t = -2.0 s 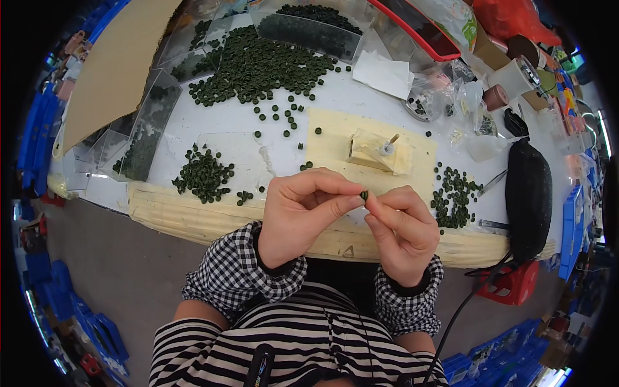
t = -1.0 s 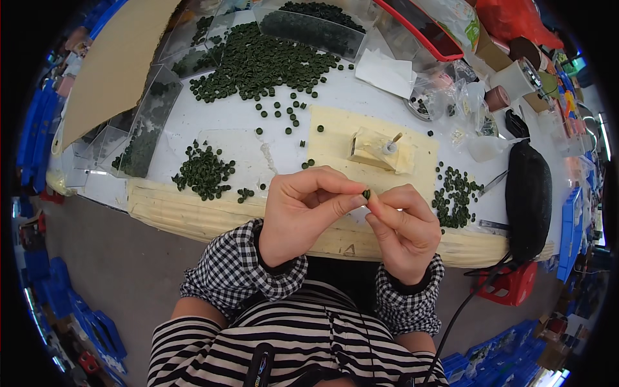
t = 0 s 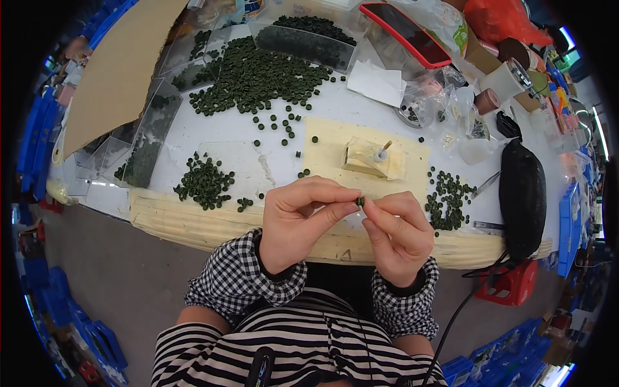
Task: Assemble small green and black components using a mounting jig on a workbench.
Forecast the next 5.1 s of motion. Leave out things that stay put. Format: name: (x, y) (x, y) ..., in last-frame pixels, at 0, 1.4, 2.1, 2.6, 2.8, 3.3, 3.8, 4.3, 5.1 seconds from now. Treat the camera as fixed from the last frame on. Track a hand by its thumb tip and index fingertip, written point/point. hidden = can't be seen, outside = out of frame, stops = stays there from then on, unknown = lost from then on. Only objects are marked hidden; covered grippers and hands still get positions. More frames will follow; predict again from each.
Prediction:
needle applicator with wooden handle: (386, 146) (386, 146) (385, 160) (384, 173) (383, 173) (397, 159) (391, 151) stops
small green round component: hidden hidden (351, 176) (358, 183) (358, 182) (357, 182) (353, 181) (358, 185) (365, 197)
left hand: (348, 211)/(357, 193) (268, 197)/(267, 190) (335, 176)/(353, 166) (345, 188)/(358, 170) (346, 188)/(360, 170) (345, 187)/(357, 170) (339, 187)/(353, 170) (346, 192)/(357, 176) (355, 206)/(362, 188)

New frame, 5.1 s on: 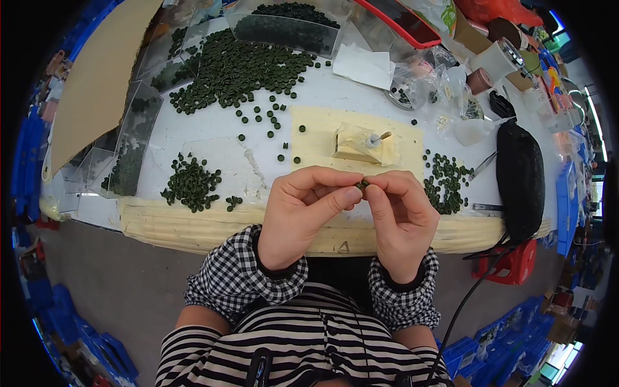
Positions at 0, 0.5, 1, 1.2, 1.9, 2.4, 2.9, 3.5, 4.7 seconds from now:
small green round component: (359, 186) (361, 186) (361, 185) (360, 184) (363, 187) (363, 190) (364, 192) (365, 198) (366, 199)
small dark green cap: (365, 183) (366, 183) (364, 183) (362, 183) (366, 186) (365, 189) (367, 192) (368, 198) (369, 199)
left hand: (349, 196)/(356, 177) (353, 195)/(356, 177) (350, 195)/(356, 175) (350, 195)/(353, 173) (352, 198)/(355, 182) (352, 200)/(358, 185) (354, 202)/(359, 187) (354, 205)/(360, 192) (353, 208)/(361, 194)
right hand: (368, 189)/(369, 180) (367, 192)/(370, 181) (367, 200)/(370, 182) (364, 203)/(368, 183) (367, 208)/(370, 185) (366, 211)/(367, 188) (368, 215)/(370, 191) (363, 220)/(367, 196) unknown

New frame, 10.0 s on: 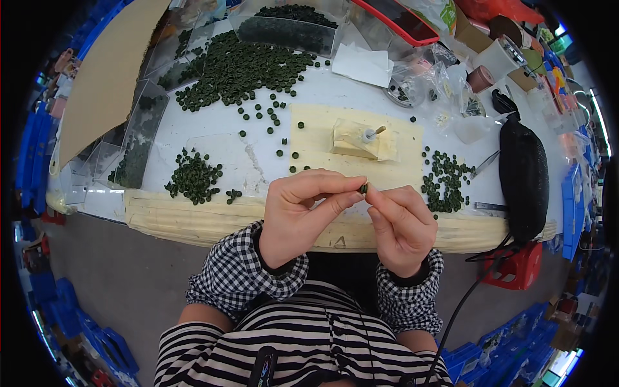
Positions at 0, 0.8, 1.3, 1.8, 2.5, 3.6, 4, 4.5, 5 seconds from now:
small green round component: hidden hidden hidden hidden hidden (253, 162) (310, 175) (334, 182) (358, 190)
left hand: (352, 200)/(361, 182) (249, 173)/(250, 163) (238, 191)/(239, 178) (232, 174)/(233, 156) (228, 205)/(237, 187) (245, 161)/(261, 139) (293, 163)/(316, 166) (339, 180)/(352, 169) (345, 181)/(363, 180)

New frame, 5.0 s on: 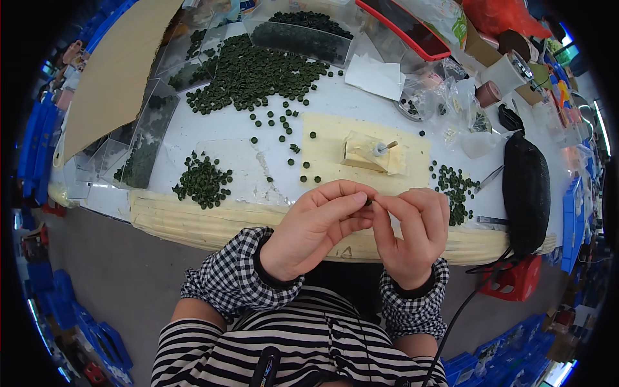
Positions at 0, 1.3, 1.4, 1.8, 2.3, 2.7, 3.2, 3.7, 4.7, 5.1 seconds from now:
needle applicator with wooden handle: (391, 145) (425, 147) (404, 161) (382, 161) (402, 143) (391, 144) stops
small green round component: (368, 202) (353, 168) (354, 168) (357, 173) (354, 170) (351, 170) (352, 172) (358, 178) (369, 193) (371, 195)
small dark green cap: hidden hidden hidden hidden hidden hidden hidden (397, 191) (383, 190) (376, 193)
left hand: (357, 193)/(374, 192) (341, 171)/(355, 158) (343, 171)/(357, 158) (346, 176)/(359, 162) (341, 173)/(355, 162) (342, 172)/(354, 160) (341, 176)/(353, 163) (349, 183)/(358, 169) (362, 199)/(368, 184) (364, 202)/(369, 184)
right hand: (380, 204)/(386, 197) (427, 152)/(435, 144) (417, 158)/(423, 151) (398, 151)/(393, 149) (415, 141)/(418, 140) (426, 164)/(434, 151) (437, 196)/(443, 193) (400, 196)/(401, 187) (383, 200)/(384, 187) (376, 204)/(381, 192)

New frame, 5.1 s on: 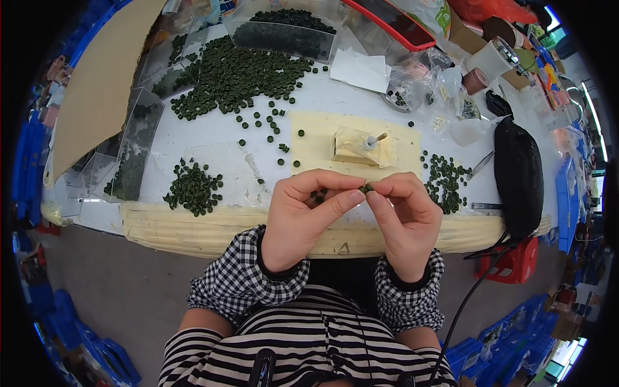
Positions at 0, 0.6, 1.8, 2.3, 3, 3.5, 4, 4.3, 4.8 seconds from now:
small green round component: (364, 190) (365, 191) (366, 195) (367, 199) stops
small dark green cap: (368, 188) (368, 190) (369, 194) (370, 199) stops
left hand: (357, 197)/(361, 179) (358, 197)/(363, 178) (359, 203)/(362, 186) (357, 207)/(363, 192) (358, 211)/(366, 197) stops
right hand: (369, 199)/(373, 186) (370, 205)/(374, 188) (369, 216)/(372, 194) (366, 218)/(370, 198) stops

